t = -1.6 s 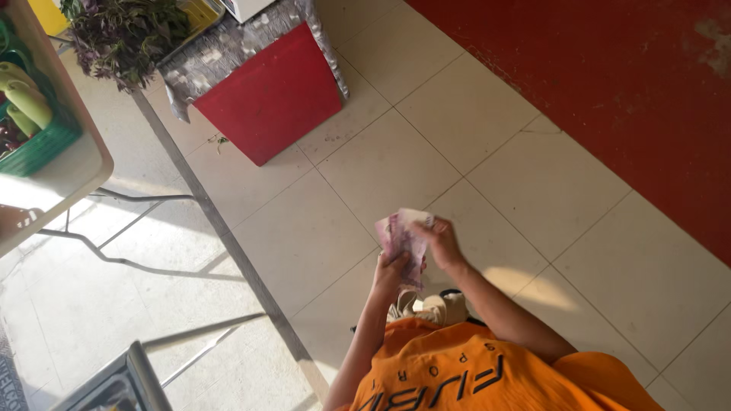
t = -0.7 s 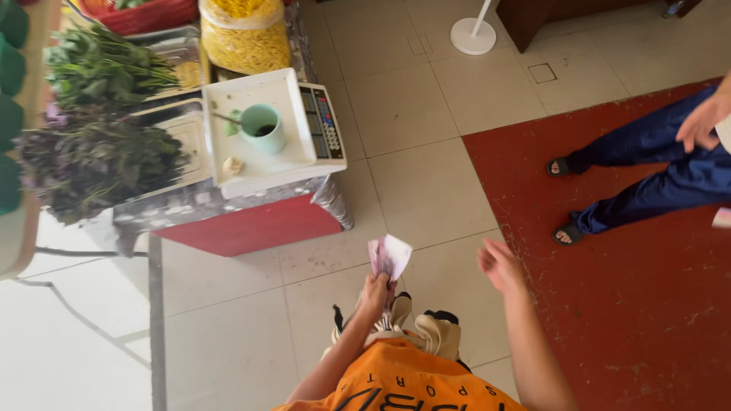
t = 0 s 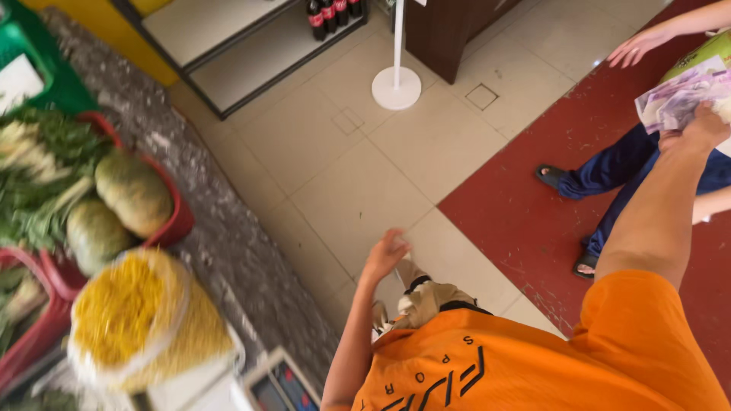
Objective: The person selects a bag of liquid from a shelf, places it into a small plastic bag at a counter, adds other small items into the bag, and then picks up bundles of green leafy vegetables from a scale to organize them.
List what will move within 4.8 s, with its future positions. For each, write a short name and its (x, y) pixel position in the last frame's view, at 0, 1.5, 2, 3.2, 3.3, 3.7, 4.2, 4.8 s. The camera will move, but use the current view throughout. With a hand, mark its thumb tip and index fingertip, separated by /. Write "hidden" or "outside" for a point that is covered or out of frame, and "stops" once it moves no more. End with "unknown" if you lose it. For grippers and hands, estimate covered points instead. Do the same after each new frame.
purple banknotes: (683, 97) hidden hidden hidden hidden hidden hidden outside
left hand: (408, 247)/(401, 231) (178, 87)/(186, 94) (180, 74)/(181, 81) (175, 54)/(176, 61) (175, 55)/(176, 62) (176, 61)/(179, 68) (161, 58)/(162, 65) outside
right hand: (711, 90)/(710, 84) outside outside outside outside outside outside outside

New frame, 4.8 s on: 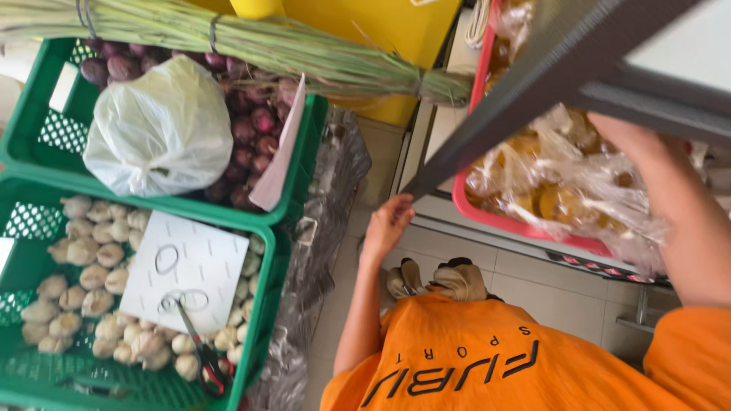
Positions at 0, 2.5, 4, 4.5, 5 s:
left hand: (412, 211)/(409, 196) outside outside outside outside

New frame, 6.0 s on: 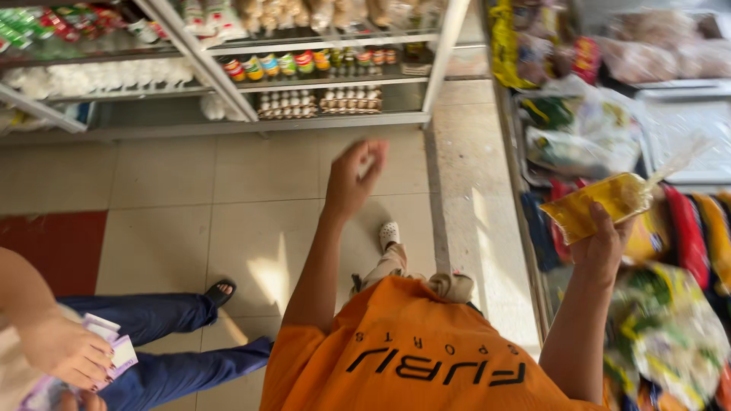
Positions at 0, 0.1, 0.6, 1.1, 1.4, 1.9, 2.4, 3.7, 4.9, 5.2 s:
tied bag of yellow oil: (598, 205) (586, 170) (595, 63) (603, 38) (614, 76) (618, 87) (654, 63) (721, 98) (684, 108) (711, 104)
left hand: (383, 159)/(382, 146) (363, 85)/(363, 76) outside outside outside outside outside (680, 55)/(688, 49) (666, 121)/(665, 130) (671, 97)/(664, 108)
right hand: (593, 206)/(619, 186) (583, 170)/(606, 147) (592, 56)/(614, 42) (604, 35)/(622, 30) (597, 58)/(614, 58) (614, 78)/(632, 79) (650, 62)/(674, 57) (708, 88)/outside (676, 97)/(701, 119) (701, 95)/(727, 113)

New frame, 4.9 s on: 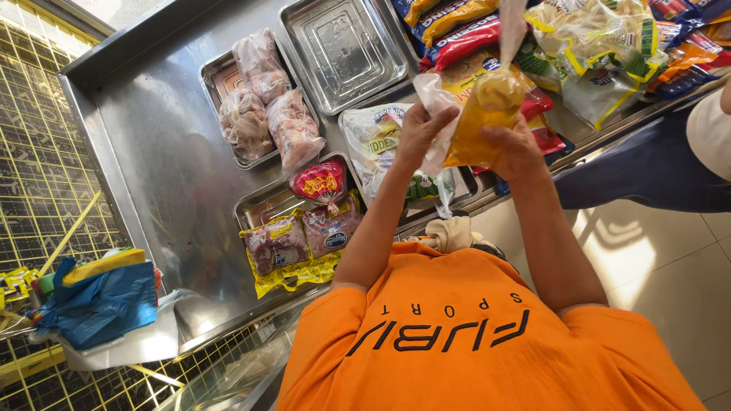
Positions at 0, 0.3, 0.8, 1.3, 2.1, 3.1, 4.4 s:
tied bag of yellow oil: (485, 116) (506, 102) (478, 118) (480, 117) (547, 94) hidden (366, 194)
small translucent plastic bag: (436, 118) (460, 88) (424, 100) (419, 118) (444, 110) (327, 142) (354, 163)
left hand: (451, 113)/(450, 108) (424, 118)/(429, 117) (447, 110)/(437, 104) (431, 127)/(426, 115) (415, 93)/(419, 69) (381, 149)/(389, 141) (351, 136)/(356, 127)
right hand: (487, 131)/(484, 95) (511, 117)/(502, 81) (478, 132)/(476, 90) (483, 129)/(478, 93) (540, 113)/(553, 65) (358, 127)/(347, 118) (432, 179)/(464, 149)

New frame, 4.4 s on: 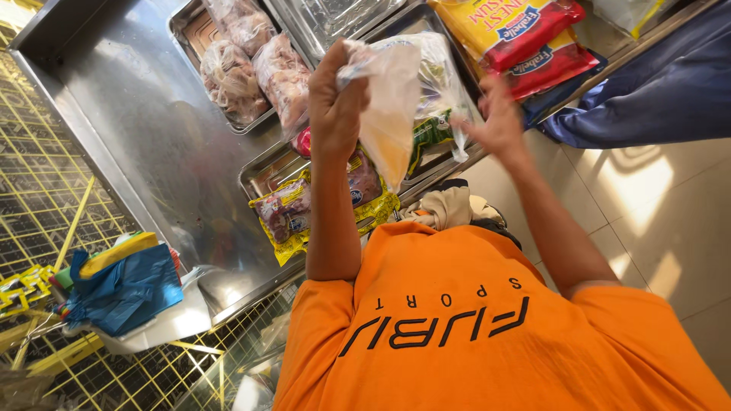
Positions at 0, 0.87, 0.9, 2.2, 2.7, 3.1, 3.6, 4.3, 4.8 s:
tied bag of yellow oil: (389, 143) (314, 158) (315, 161) hidden hidden hidden hidden outside outside
small translucent plastic bag: (386, 105) (294, 152) (296, 154) (315, 19) (279, 2) outside outside outside outside
white plastic bag filled with green and yellow packets: (432, 97) (392, 87) (391, 87) outside outside outside outside stops
left hand: (366, 75)/(370, 63) (234, 141)/(246, 135) (235, 142)/(248, 137) outside (278, 14)/(278, 8) outside outside outside (304, 56)/(298, 56)
right hand: (453, 118)/(488, 77) (437, 102)/(438, 101) (443, 95)/(446, 95) outside outside outside outside outside outside

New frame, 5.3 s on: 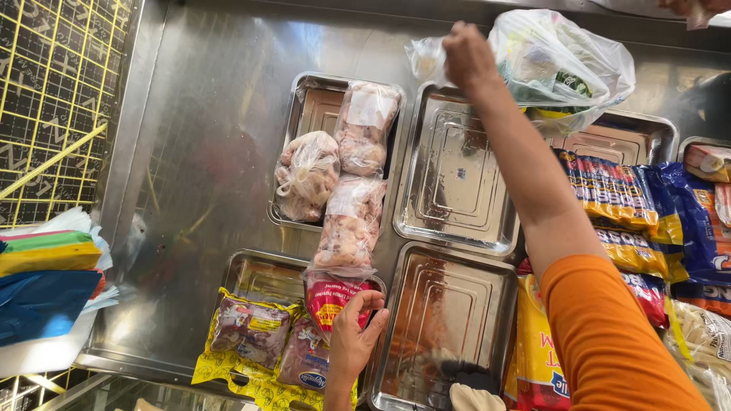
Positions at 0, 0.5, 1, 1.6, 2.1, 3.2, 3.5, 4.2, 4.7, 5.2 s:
tied bag of yellow oil: (432, 63) (461, 69) stops
small translucent plastic bag: (429, 59) (443, 85) stops
white plastic bag filled with green and yellow packets: (557, 71) (557, 71) (557, 71) (557, 71) (557, 71) (557, 71) (557, 71) (557, 71) (557, 71) (539, 61)
white plastic bag with blue print: hidden hidden hidden outside outside outside (488, 287) (528, 278) (523, 242) (488, 208)
left hand: (387, 309)/(380, 296) (415, 356)/(407, 338) outside outside outside outside (483, 288)/(484, 275) (492, 237)/(467, 243) (492, 243)/(486, 194) (442, 198)/(445, 187)
right hand: (454, 54)/(450, 52) (473, 157)/(491, 109) (362, 225)/(353, 206) outside outside (508, 337)/(510, 356) (574, 259)/(568, 283) (568, 237)/(565, 239) (599, 186)/(597, 187) (548, 66)/(581, 70)

